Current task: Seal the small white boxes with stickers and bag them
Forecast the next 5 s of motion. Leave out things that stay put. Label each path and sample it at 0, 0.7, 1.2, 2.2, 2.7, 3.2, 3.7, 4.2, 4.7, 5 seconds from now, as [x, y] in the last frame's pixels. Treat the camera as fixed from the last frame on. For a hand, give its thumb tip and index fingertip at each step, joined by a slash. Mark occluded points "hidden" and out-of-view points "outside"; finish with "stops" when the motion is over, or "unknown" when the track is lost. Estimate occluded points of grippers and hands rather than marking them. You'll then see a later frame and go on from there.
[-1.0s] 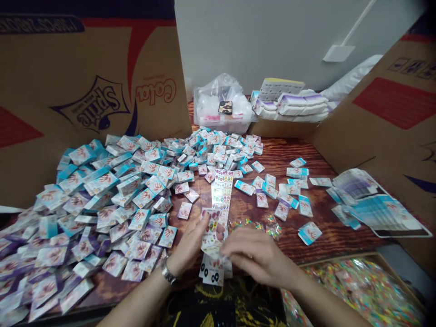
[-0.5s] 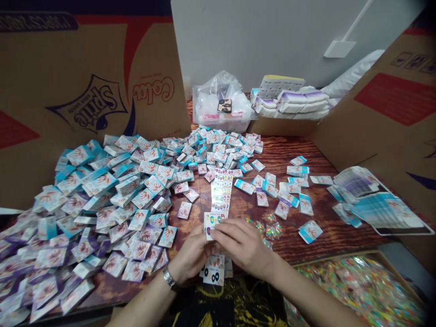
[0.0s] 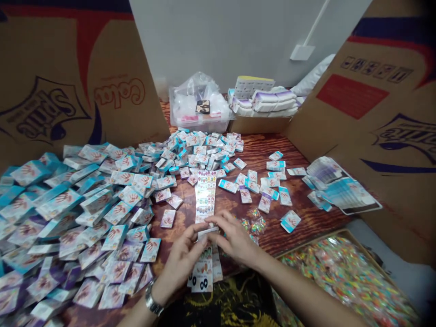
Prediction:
colorful nail sticker strip: [208, 233] [248, 210] [233, 220] [213, 223] [212, 225] hidden hidden hidden hidden hidden
small white and blue box: [228, 185] [228, 185] [234, 182] [202, 226] [203, 230] [208, 227] [212, 224] stops
small packet of colorful beads: hidden hidden hidden hidden [217, 235] [213, 225] [214, 217] [214, 219] hidden hidden
left hand: [206, 235]/[209, 227] [236, 186]/[243, 178] [236, 187]/[235, 168] [206, 232]/[200, 219] [208, 239]/[207, 220] [205, 235]/[207, 216] [206, 235]/[210, 216] [205, 234]/[211, 215] [205, 235]/[212, 215] [209, 233]/[213, 213]
right hand: [209, 235]/[204, 223] [254, 208]/[251, 209] [235, 220]/[233, 216] [220, 225]/[215, 225] [219, 232]/[213, 233] [219, 225]/[211, 221] [220, 226]/[214, 224] [218, 223]/[215, 214] [215, 224]/[216, 214] [220, 229]/[213, 222]

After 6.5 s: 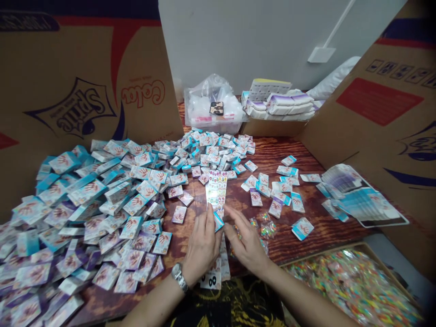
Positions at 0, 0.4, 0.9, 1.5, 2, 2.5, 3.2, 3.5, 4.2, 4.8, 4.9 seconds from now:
colorful nail sticker strip: hidden hidden hidden hidden hidden [215, 209] [212, 211] [210, 230] [212, 230] [222, 230] [223, 232]
small white and blue box: [218, 222] [219, 224] [221, 226] [222, 225] [220, 221] [241, 190] [267, 152] stops
left hand: [218, 229]/[212, 205] [219, 231]/[214, 206] [221, 233]/[217, 208] [220, 232]/[217, 206] [217, 228]/[215, 203] [212, 234]/[212, 216] [211, 231]/[208, 223] [202, 216]/[218, 226] [219, 235]/[222, 228] [222, 235]/[222, 224] [221, 232]/[220, 227]
right hand: [227, 227]/[223, 208] [227, 226]/[219, 220] [228, 230]/[220, 221] [229, 235]/[220, 222] [221, 225]/[213, 212] [217, 214]/[216, 189] [216, 218]/[213, 215] [227, 247]/[216, 244] [223, 237]/[214, 233] [222, 232]/[221, 221] [221, 234]/[219, 231]

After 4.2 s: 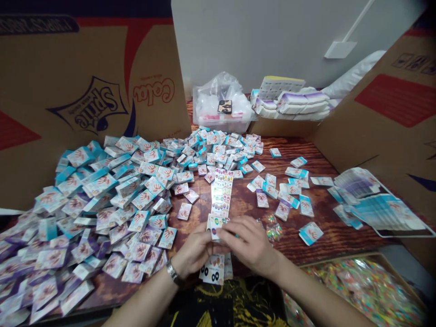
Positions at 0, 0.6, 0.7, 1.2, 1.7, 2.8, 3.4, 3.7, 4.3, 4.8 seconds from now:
colorful nail sticker strip: [217, 228] [227, 229] [228, 231] [274, 216] [271, 217] [237, 219] [232, 223] [230, 223] hidden hidden
small white and purple box: [262, 199] [262, 199] [262, 199] [262, 199] [263, 195] [221, 224] [219, 226] [219, 227] [223, 226] [224, 224]
small packet of colorful beads: hidden hidden hidden hidden hidden hidden hidden [234, 235] [230, 226] [228, 221]
left hand: [224, 234]/[227, 227] [227, 235]/[227, 224] [226, 232]/[225, 226] [245, 232]/[249, 226] [273, 209]/[270, 205] [213, 217]/[216, 214] [216, 217]/[218, 217] [213, 217]/[218, 218] [219, 233]/[223, 213] [219, 232]/[224, 213]
right hand: [228, 236]/[218, 231] [226, 231]/[226, 220] [226, 233]/[224, 229] [276, 213]/[276, 216] [271, 219]/[271, 216] [248, 221]/[234, 215] [247, 232]/[230, 229] [245, 229]/[230, 225] [238, 227]/[226, 220] [230, 224]/[231, 214]

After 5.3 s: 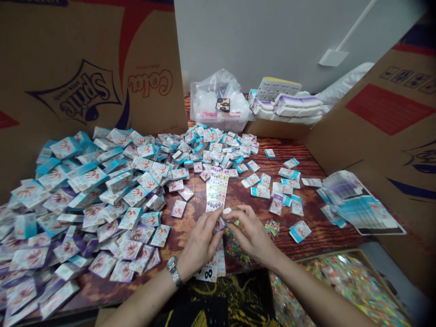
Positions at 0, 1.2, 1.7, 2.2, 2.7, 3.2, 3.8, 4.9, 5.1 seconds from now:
colorful nail sticker strip: hidden hidden hidden hidden [213, 211] [214, 215] [208, 206] [218, 227] [223, 219]
small white and purple box: [221, 222] [221, 223] [223, 220] [232, 193] [252, 171] stops
left hand: [218, 231]/[224, 209] [214, 227]/[218, 205] [215, 230]/[222, 208] [216, 225]/[214, 201] [208, 227]/[206, 210] [219, 235]/[220, 251] [211, 219]/[207, 231] [214, 217]/[223, 218] [224, 236]/[228, 225]
right hand: [232, 224]/[226, 220] [227, 229]/[218, 212] [228, 225]/[230, 203] [241, 192]/[241, 183] [213, 220]/[210, 204] [221, 212]/[221, 214] [220, 214]/[214, 211] [228, 234]/[224, 233] [233, 207]/[231, 208]

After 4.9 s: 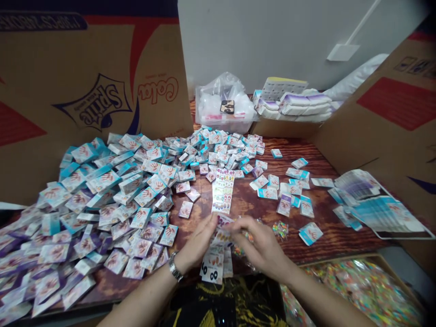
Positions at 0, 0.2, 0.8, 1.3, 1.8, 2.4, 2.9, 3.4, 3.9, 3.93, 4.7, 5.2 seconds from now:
colorful nail sticker strip: [223, 227] [229, 219] [225, 224] [269, 221] [285, 216] [281, 214] [276, 210] [275, 220] [270, 213] [271, 212] [246, 218] hidden
small white and blue box: [262, 193] [262, 193] [262, 193] [262, 193] [262, 193] [248, 199] [254, 204] [247, 213] [240, 219] [239, 219] [236, 223] [234, 220]
small white and blue box: [271, 193] [271, 193] [271, 193] [271, 193] [271, 193] [255, 194] stops
small white and purple box: [284, 205] [284, 205] [284, 205] [284, 205] [284, 205] [241, 192] [237, 194] stops
small packet of colorful beads: hidden hidden hidden hidden hidden hidden hidden [279, 229] [279, 231] [280, 230] [254, 228] [245, 226]
left hand: [219, 217]/[228, 219] [230, 236]/[234, 225] [226, 222]/[231, 220] [244, 235]/[240, 230] [259, 239]/[262, 232] [254, 205]/[251, 199] [263, 206]/[261, 205] [244, 209]/[246, 207] [240, 223]/[236, 212] [239, 223]/[236, 211] [235, 233]/[239, 209] [228, 230]/[236, 211]
right hand: [234, 234]/[229, 232] [238, 207]/[237, 208] [230, 232]/[224, 231] [276, 223]/[273, 223] [287, 217]/[285, 219] [253, 209]/[250, 208] [280, 212]/[276, 212] [272, 220]/[270, 219] [269, 212]/[267, 209] [270, 211]/[268, 206] [251, 226]/[243, 221] [245, 226]/[239, 221]

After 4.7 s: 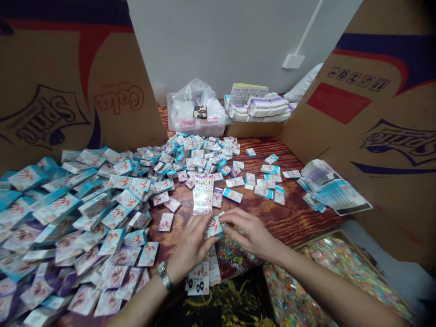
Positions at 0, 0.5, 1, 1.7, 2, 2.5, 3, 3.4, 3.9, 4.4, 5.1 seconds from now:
colorful nail sticker strip: hidden hidden hidden hidden [201, 210] [201, 211] [198, 232] [199, 248] [199, 249] [209, 226] [215, 226]
small white and blue box: [214, 227] [212, 225] [215, 224] [209, 227] [184, 209] [159, 199] stops
left hand: [215, 237]/[215, 213] [208, 236]/[214, 215] [207, 235]/[216, 220] [205, 232]/[206, 210] [189, 214]/[181, 194] [184, 222]/[185, 210] [192, 226]/[207, 228] [198, 234]/[203, 231] [181, 221]/[203, 223] [215, 244]/[219, 237] [217, 232]/[225, 228]
right hand: [227, 227]/[219, 224] [222, 229]/[217, 225] [217, 225]/[216, 214] [214, 232]/[204, 223] [210, 215]/[205, 203] [199, 224]/[196, 211] [211, 263]/[198, 260] [223, 266]/[211, 271] [221, 280]/[201, 279] [218, 213]/[209, 208] [219, 227]/[213, 214]

